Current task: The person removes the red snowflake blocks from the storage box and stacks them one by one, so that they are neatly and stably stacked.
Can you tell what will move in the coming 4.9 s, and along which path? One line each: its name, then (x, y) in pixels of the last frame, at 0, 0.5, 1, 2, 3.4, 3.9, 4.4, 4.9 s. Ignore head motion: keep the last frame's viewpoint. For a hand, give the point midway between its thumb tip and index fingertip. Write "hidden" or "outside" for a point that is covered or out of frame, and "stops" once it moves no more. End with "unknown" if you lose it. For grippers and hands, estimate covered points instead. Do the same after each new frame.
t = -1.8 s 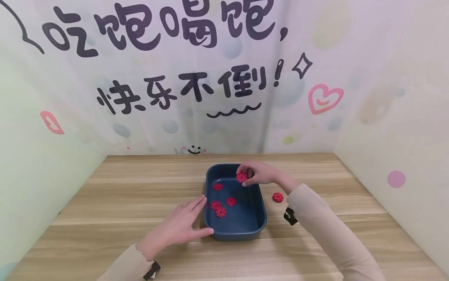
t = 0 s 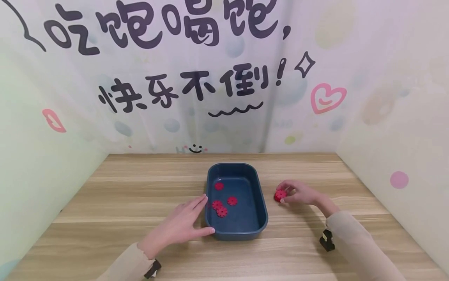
right hand: (279, 196) (278, 197) (277, 197) (278, 198) (248, 155) (223, 165) (218, 178) (219, 183)

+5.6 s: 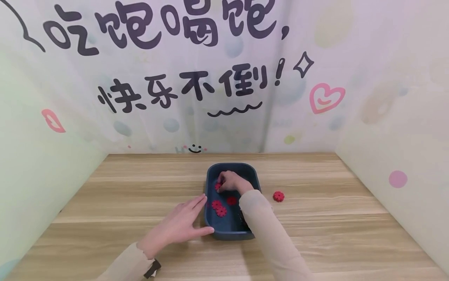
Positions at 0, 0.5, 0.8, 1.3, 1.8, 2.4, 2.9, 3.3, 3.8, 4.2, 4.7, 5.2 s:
red snowflake block: (218, 187) (220, 188) (221, 188) (223, 183) (229, 168) (241, 165) (251, 168) (262, 172) (274, 183) (278, 190) stops
right hand: (217, 186) (217, 188) (218, 188) (220, 184) (227, 171) (239, 167) (248, 169) (260, 175) (272, 185) (277, 191) (277, 195) (276, 196)

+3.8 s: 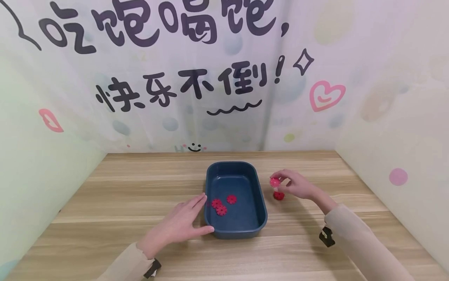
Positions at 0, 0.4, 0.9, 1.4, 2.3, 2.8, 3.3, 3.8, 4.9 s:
red snowflake block: (274, 182) (278, 189) (279, 192) stops
right hand: (272, 183) (277, 190) (277, 193) (276, 194) (276, 194) (276, 195) (276, 189) (266, 167) (226, 189)

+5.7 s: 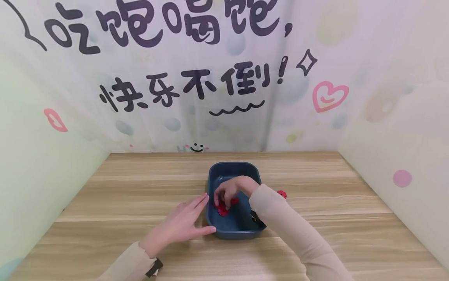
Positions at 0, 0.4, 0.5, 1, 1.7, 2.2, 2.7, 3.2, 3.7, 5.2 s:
red snowflake block: (223, 211) (223, 211) (222, 210) (221, 203) (220, 202) (219, 206) (219, 201) (218, 198) (219, 200) (239, 179)
right hand: (221, 207) (222, 208) (221, 207) (220, 203) (219, 202) (220, 204) (218, 200) (216, 199) (217, 200) (237, 180)

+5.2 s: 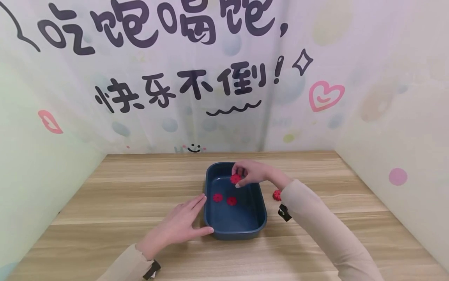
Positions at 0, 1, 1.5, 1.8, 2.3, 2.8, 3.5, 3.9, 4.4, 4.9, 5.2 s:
red snowflake block: (236, 179) (267, 180) (280, 187) (281, 190) (279, 192) stops
right hand: (234, 180) (265, 181) (277, 188) (278, 192) (278, 194) (277, 195) (277, 195) (277, 196) (279, 188) (273, 175) (263, 168)

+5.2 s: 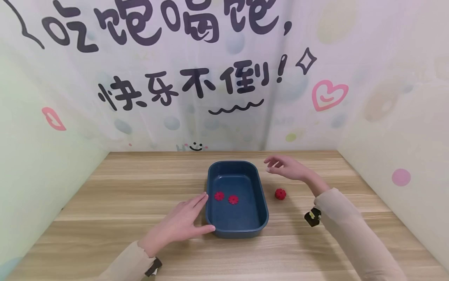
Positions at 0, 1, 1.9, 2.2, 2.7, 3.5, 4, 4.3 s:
right hand: (265, 168) (226, 166) (219, 193) stops

